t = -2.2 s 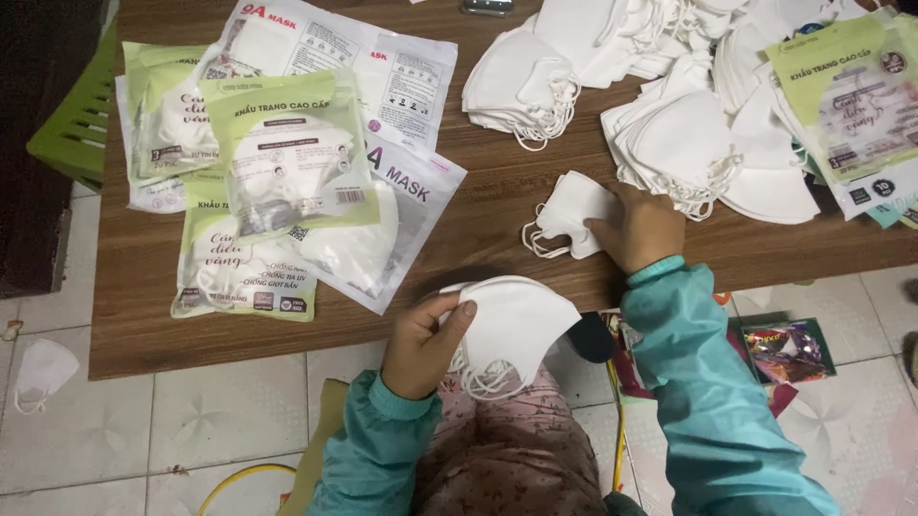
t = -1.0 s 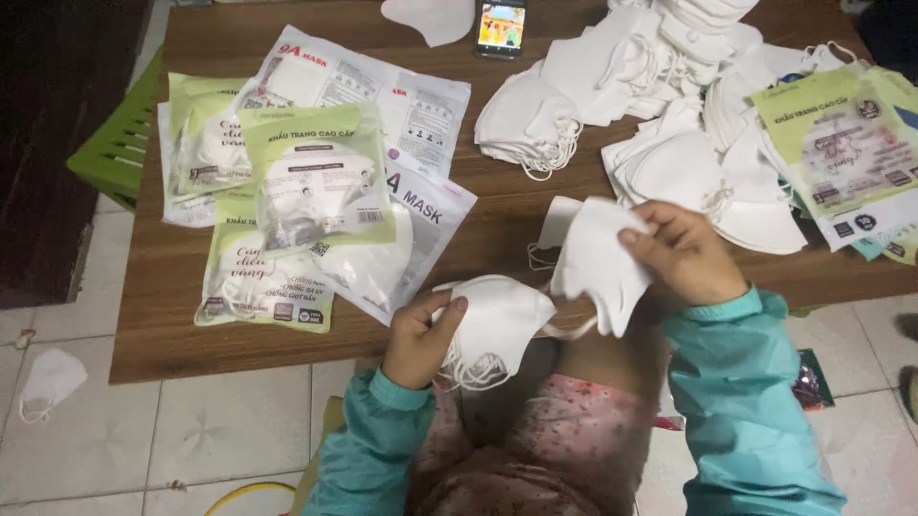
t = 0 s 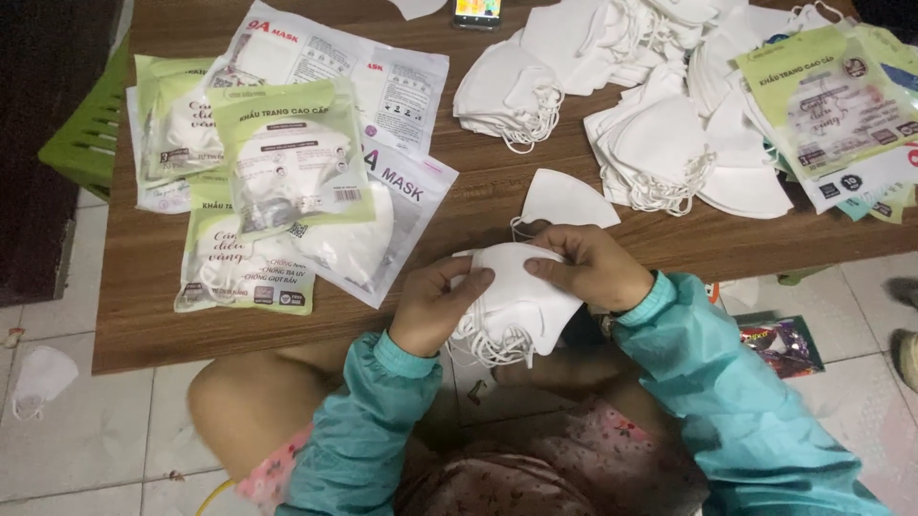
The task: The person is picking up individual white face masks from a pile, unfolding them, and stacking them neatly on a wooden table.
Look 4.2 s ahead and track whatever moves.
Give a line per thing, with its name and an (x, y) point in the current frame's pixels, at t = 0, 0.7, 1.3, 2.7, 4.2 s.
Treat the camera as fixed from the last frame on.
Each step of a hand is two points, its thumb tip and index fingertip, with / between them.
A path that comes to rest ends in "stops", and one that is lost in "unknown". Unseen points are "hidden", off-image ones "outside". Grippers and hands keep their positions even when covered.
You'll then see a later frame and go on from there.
stack of white face masks: (502, 305) (472, 259) (495, 229) (457, 203) (456, 199)
white face mask: (525, 292) (485, 252) (505, 224) hidden hidden
white face mask: (568, 201) (568, 205) (599, 132) (459, 153) (454, 161)
left hand: (490, 274)/(489, 270) (460, 218)/(458, 222) (485, 188)/(485, 193) (455, 167)/(444, 154) (438, 167)/(440, 153)
right hand: (531, 269)/(526, 268) (578, 207)/(590, 185) (610, 135)/(623, 112) (487, 184)/(490, 181) (568, 156)/(576, 141)

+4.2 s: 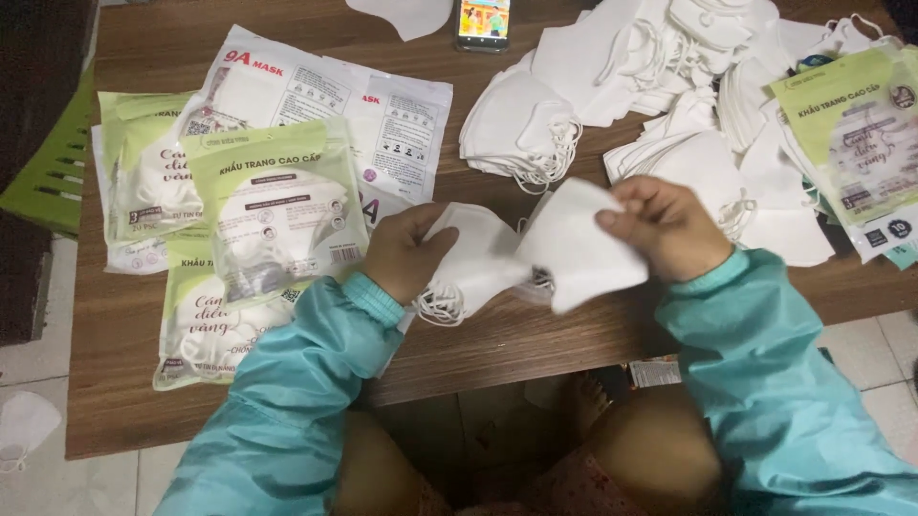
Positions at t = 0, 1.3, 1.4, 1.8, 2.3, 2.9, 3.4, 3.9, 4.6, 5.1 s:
stack of white face masks: (470, 261) (494, 282) (495, 282) (498, 282) (481, 264) (473, 263) (484, 285) (490, 284) (497, 285) (479, 269)
white face mask: (582, 244) (520, 270) (520, 270) (515, 271) (490, 255) (482, 254) hidden hidden hidden hidden
white face mask: hidden (581, 222) (581, 222) (581, 222) (570, 243) (577, 234) (525, 283) (517, 273) (518, 274) (490, 260)
white face mask: hidden hidden hidden hidden hidden hidden (554, 218) (554, 218) (554, 218) (568, 246)
left hand: (450, 228)/(451, 209) (484, 238)/(487, 220) (483, 232)/(486, 220) (492, 249)/(484, 226) (460, 229)/(454, 205) (453, 226)/(449, 207) (477, 235)/(475, 218) (479, 238)/(480, 221) (493, 253)/(482, 225) (455, 237)/(451, 212)
right hand: (599, 220)/(607, 203) (523, 246)/(532, 242) (522, 246)/(532, 242) (518, 250)/(526, 244) (581, 247)/(587, 204) (608, 204)/(607, 191) (529, 254)/(531, 244) (527, 245)/(535, 237) (522, 247)/(534, 240) (579, 244)/(581, 208)

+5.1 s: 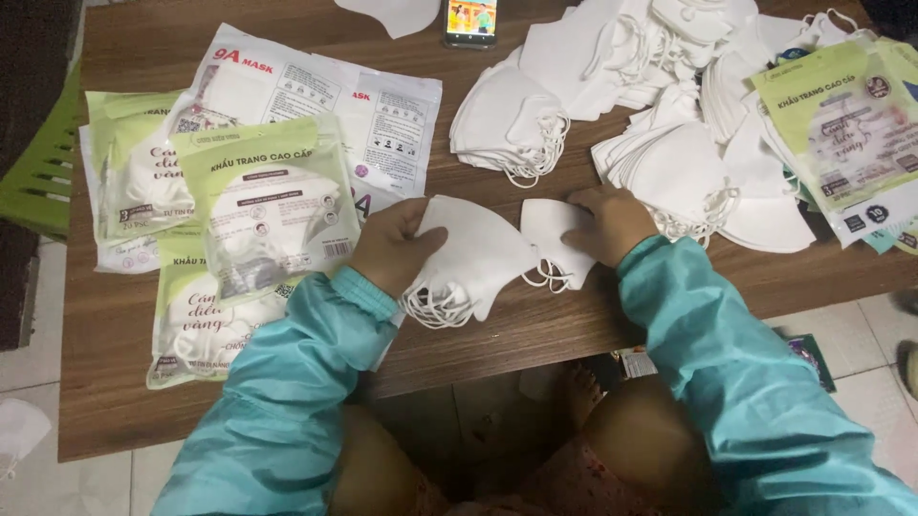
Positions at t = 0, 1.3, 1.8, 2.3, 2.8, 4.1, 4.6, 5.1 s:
stack of white face masks: (470, 261) (468, 264) (475, 280) (482, 279) (480, 269) (472, 284) (490, 283) (495, 277)
white face mask: (558, 238) (573, 211) (504, 276) (507, 269) (492, 261) hidden hidden hidden
white face mask: hidden hidden (586, 230) (586, 230) (586, 230) (540, 274) (522, 276) (517, 268)
left hand: (446, 230)/(442, 205) (446, 232)/(439, 208) (466, 239)/(466, 220) (469, 231)/(473, 222) (462, 238)/(454, 215) (462, 214)/(474, 227) (477, 241)/(473, 243) (478, 240)/(478, 239)
right hand: (569, 237)/(570, 201) (616, 176)/(618, 168) (522, 237)/(516, 231) (528, 236)/(525, 235) (558, 215)/(558, 209) (534, 245)/(531, 230) (535, 226)/(531, 223) (659, 183)/(719, 125)

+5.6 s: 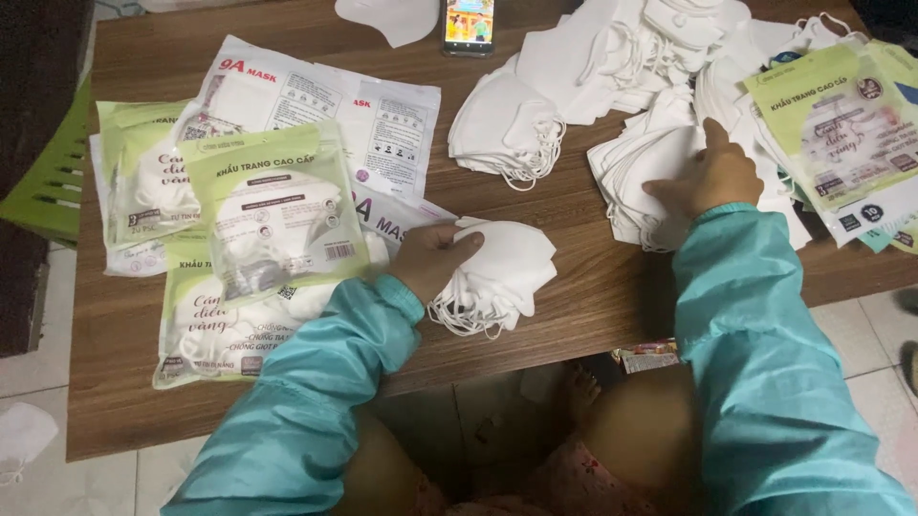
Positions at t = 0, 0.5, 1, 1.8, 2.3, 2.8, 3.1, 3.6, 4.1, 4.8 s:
stack of white face masks: (493, 275) (487, 275) (481, 266) (482, 275) (484, 276) (487, 268) stops
white face mask: (508, 262) (501, 262) (491, 254) hidden hidden hidden hidden hidden hidden hidden
white face mask: (666, 172) (659, 180) (667, 180) (516, 255) (510, 261) (498, 250) (496, 248) (488, 250) (467, 242) hidden
white face mask: hidden hidden hidden (666, 169) (666, 169) (666, 169) (665, 173) (656, 164) (534, 212) (503, 226)
left hand: (475, 243)/(474, 239) (471, 242)/(467, 239) (461, 232)/(455, 224) (478, 229)/(480, 225) (480, 233)/(481, 228) (462, 227)/(468, 224) (459, 224)/(462, 221) (455, 233)/(463, 228) (448, 213)/(449, 209) (459, 217)/(461, 214)
right hand: (650, 192)/(710, 123) (649, 200)/(669, 150) (655, 169)/(679, 152) (508, 230)/(521, 229) (501, 242)/(514, 238) (574, 185)/(583, 179) (651, 186)/(704, 135) (677, 148)/(698, 114) (569, 200)/(568, 182) (533, 214)/(533, 210)

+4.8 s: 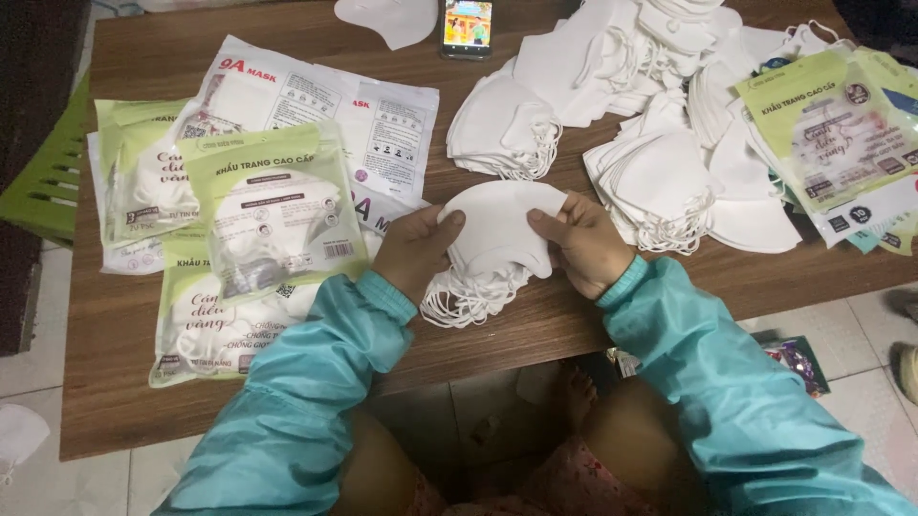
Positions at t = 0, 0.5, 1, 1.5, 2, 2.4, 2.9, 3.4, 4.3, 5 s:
white face mask: (663, 173) (663, 173) (661, 175) (654, 174) (591, 191) (550, 245) (517, 261) (505, 252) (501, 247) (466, 245)
white face mask: hidden hidden hidden hidden hidden (667, 169) (667, 169) (667, 169) (659, 165) (533, 208)
left hand: (458, 216)/(460, 214) (450, 217)/(453, 212) (443, 216)/(446, 207) (447, 218)/(445, 209) (445, 220)/(445, 212) (457, 222)/(456, 213) (472, 237)/(474, 226) (460, 230)/(459, 222) (459, 231)/(464, 219) (453, 221)/(453, 209)
right hand: (533, 215)/(532, 210) (531, 208)/(535, 201) (650, 185)/(702, 143) (661, 169)/(680, 131) (607, 179)/(616, 175) (560, 222)/(564, 218) (524, 241)/(529, 240) (575, 181)/(583, 170) (664, 176)/(699, 122) (569, 191)/(579, 192)

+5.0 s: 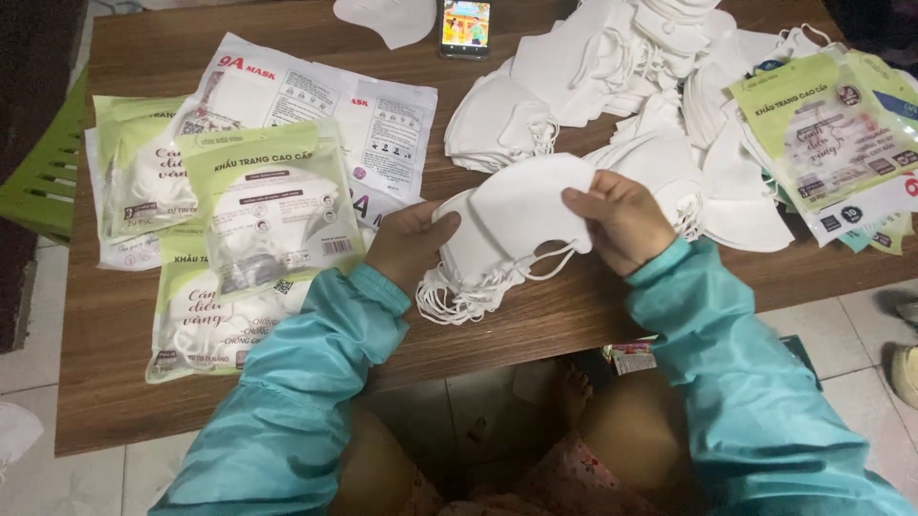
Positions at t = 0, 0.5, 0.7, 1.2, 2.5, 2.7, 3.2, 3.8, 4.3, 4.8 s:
white face mask: (534, 206) (500, 221) (495, 225) (490, 223) (493, 238) (493, 238) (495, 239) (489, 237) hidden hidden
white face mask: (663, 163) (663, 163) (663, 163) (649, 176) (647, 190) (645, 191) (642, 199) (611, 188) (516, 240) (513, 245)
right hand: (569, 191)/(578, 192) (529, 207)/(535, 208) (526, 219)/(530, 217) (661, 168)/(674, 149) (695, 181)/(697, 182) (678, 171)/(689, 162) (665, 196)/(665, 161) (640, 177)/(644, 159) (528, 220)/(537, 213) (518, 225)/(528, 218)

